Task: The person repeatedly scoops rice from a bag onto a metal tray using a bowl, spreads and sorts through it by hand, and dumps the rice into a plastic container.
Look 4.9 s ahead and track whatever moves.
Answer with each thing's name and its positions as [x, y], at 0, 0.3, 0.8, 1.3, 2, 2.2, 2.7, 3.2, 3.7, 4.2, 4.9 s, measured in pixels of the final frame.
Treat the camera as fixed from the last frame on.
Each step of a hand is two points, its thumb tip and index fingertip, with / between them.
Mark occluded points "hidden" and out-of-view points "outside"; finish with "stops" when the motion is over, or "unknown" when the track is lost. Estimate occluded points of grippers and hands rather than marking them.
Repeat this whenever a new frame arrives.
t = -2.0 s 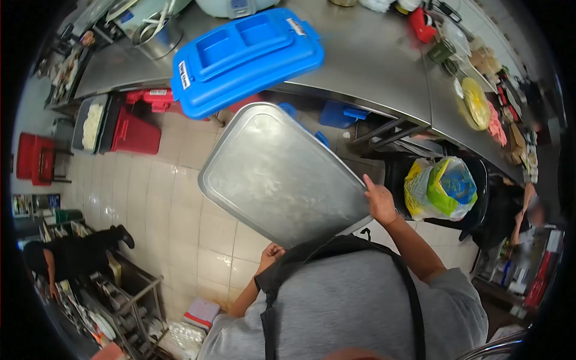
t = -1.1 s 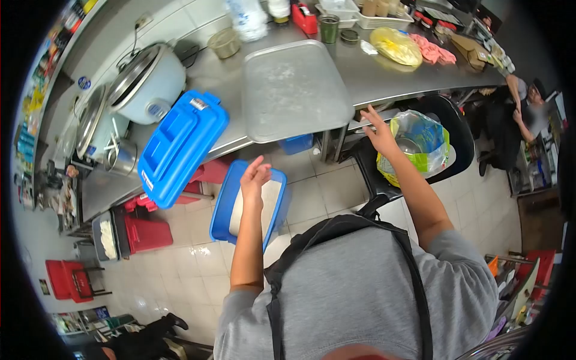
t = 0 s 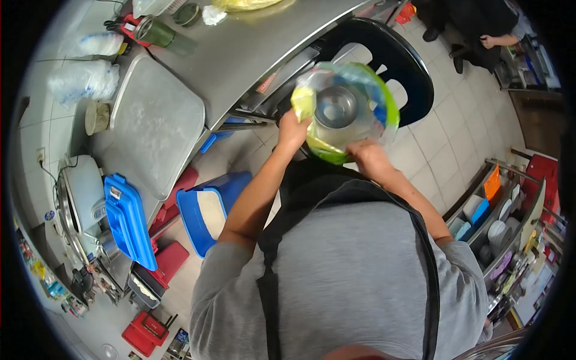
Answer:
green and yellow plastic rice bag: [345, 112] [344, 121] [336, 119] [333, 131] [328, 135] [323, 138] [317, 140] [320, 150] [323, 143] [330, 141] [319, 136]
steel bowl: [336, 107] [336, 107] [341, 114] [339, 125] [343, 132] [340, 133] [320, 133] [314, 154] [306, 165] [291, 165] [141, 148]
left hand: [311, 119]/[306, 110] [309, 131]/[308, 122] [346, 112]/[346, 107] [327, 109]/[322, 103] [330, 129]/[325, 117] [326, 128]/[321, 115] [306, 142]/[304, 127] [301, 172]/[296, 154] [291, 188]/[289, 171] [275, 191]/[272, 175] [137, 172]/[135, 161]
right hand: [355, 157]/[351, 154] [357, 167]/[357, 163] [367, 117]/[371, 103] [379, 123]/[369, 110] [366, 126]/[349, 107] [366, 127]/[346, 109] [358, 140]/[336, 113] [358, 169]/[332, 133] [357, 168]/[328, 129] [354, 163]/[323, 121] [346, 148]/[336, 106]

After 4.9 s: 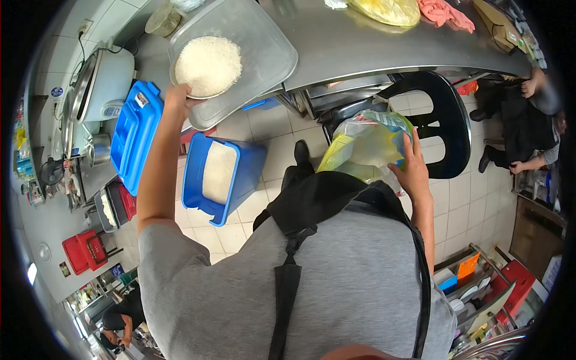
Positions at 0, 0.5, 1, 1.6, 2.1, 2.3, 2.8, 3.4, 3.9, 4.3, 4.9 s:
green and yellow plastic rice bag: [369, 148] [369, 141] [385, 154] [386, 139] stops
steel bowl: [207, 67] [166, 31] [371, 139] [367, 146] stops
left hand: [191, 87]/[191, 76] [152, 55]/[144, 34] [342, 142]/[358, 113] [244, 92]/[242, 76] [226, 56]/[230, 40] [221, 41]/[225, 28] [241, 53]/[246, 34] [241, 14]/[244, 3] [216, 29]/[214, 18] [255, 59]/[256, 38] [238, 40]/[243, 28]
right hand: [393, 168]/[405, 132] [395, 158]/[407, 122] [411, 160]/[409, 125] [362, 118]/[361, 89] [291, 49]/[289, 36] [290, 45]/[287, 34] [286, 43]/[284, 33] [287, 44]/[285, 32] [288, 42]/[288, 37] stops

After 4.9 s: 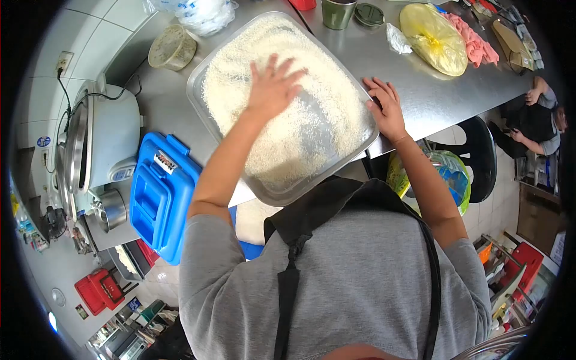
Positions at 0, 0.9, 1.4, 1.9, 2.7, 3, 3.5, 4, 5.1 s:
metal tray: [282, 106] [282, 106] [282, 106] [283, 100] [305, 198] [294, 246] [290, 256] [272, 247] [300, 194]
left hand: [302, 89]/[304, 71] [342, 118]/[331, 91] [296, 154]/[290, 133] [274, 181]/[260, 168] [281, 270]/[280, 266] [289, 304]/[289, 301] [284, 300]/[288, 298] [256, 292]/[259, 288] [273, 275]/[274, 265]
right hand: [369, 102]/[371, 97] [369, 101]/[371, 96] [368, 101]/[371, 96] [367, 103]/[368, 97] [380, 208]/[372, 206] [358, 250]/[355, 246] [317, 235]/[324, 231] [274, 213]/[279, 216] [380, 208]/[383, 191]

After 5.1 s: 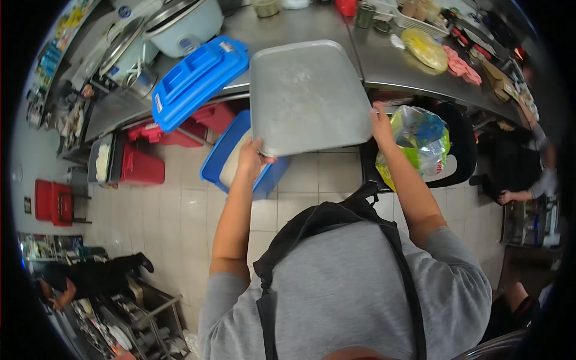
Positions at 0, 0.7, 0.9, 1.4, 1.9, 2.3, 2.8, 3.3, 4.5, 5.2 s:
metal tray: [309, 99] [317, 66] stops
green and yellow plastic rice bag: hidden [413, 144] [431, 144] [420, 140] [413, 152] [423, 142] [420, 137] [425, 137] [429, 144] [423, 141]
steel bowl: [406, 152] [406, 152] [406, 152] [406, 152] [401, 160] [399, 148] [403, 151] [409, 153] [399, 136] [402, 123]
left hand: [261, 139]/[264, 137] [396, 134]/[389, 130] [416, 124]/[412, 124] [429, 134]/[431, 131] [400, 143]/[400, 137] [396, 142]/[397, 137] [402, 160]/[401, 162] [401, 141]/[400, 141] [385, 138]/[383, 128] [384, 125]/[383, 120]
right hand: [369, 112]/[372, 105] [437, 126]/[443, 114] [454, 129]/[456, 128] [448, 135]/[450, 132] [428, 171]/[427, 164] [438, 157]/[437, 154] [435, 147]/[436, 145] [446, 153]/[445, 141] [433, 155]/[424, 117] [434, 150]/[425, 110]

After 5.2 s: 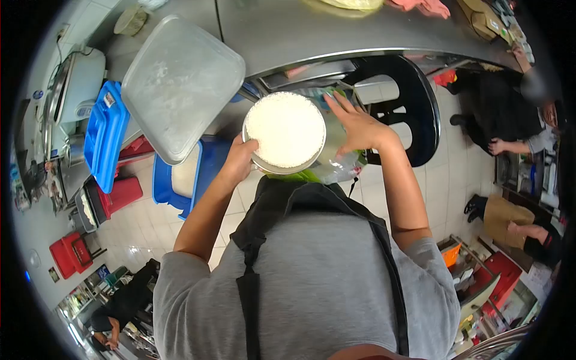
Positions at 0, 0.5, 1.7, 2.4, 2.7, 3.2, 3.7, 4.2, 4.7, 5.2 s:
green and yellow plastic rice bag: [328, 144] [324, 136] [326, 123] [337, 123] [342, 128] [344, 127] stops
steel bowl: [284, 132] [176, 94] [248, 83] [342, 132] [349, 137] stops
left hand: [258, 145]/[263, 129] [158, 115]/[162, 104] [198, 102]/[202, 62] [331, 147]/[334, 128] [331, 153]/[336, 140] [335, 152]/[343, 146] [278, 104]/[287, 95] [163, 67]/[163, 59] [185, 92]/[187, 75] [200, 85]/[204, 64]
right hand: [344, 159]/[327, 96] [346, 161]/[348, 102] [355, 125]/[353, 90] [379, 125]/[370, 94] [385, 130]/[377, 101] [426, 115]/[435, 110] [427, 127]/[435, 124] [247, 69]/[249, 51] [229, 57]/[237, 57] [225, 60]/[228, 54]

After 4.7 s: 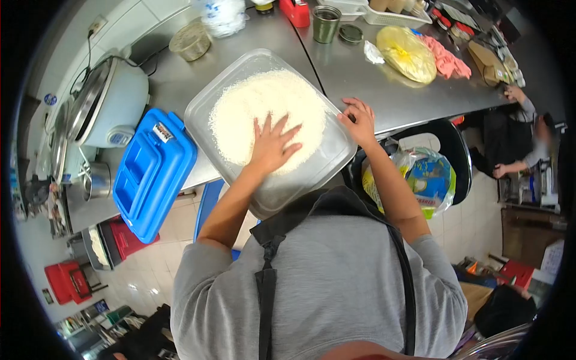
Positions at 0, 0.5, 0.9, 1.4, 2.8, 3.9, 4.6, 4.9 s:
left hand: [300, 146]/[298, 127] [315, 140]/[323, 120] [308, 107]/[315, 99] [285, 79]/[287, 72] [260, 134]/[255, 114] [301, 149]/[308, 133] [300, 160]/[298, 135] [289, 120]/[279, 97]
right hand: [340, 116]/[346, 118] [337, 119]/[342, 114] [330, 119]/[330, 110] [330, 119]/[330, 112] [336, 117]/[335, 107] stops

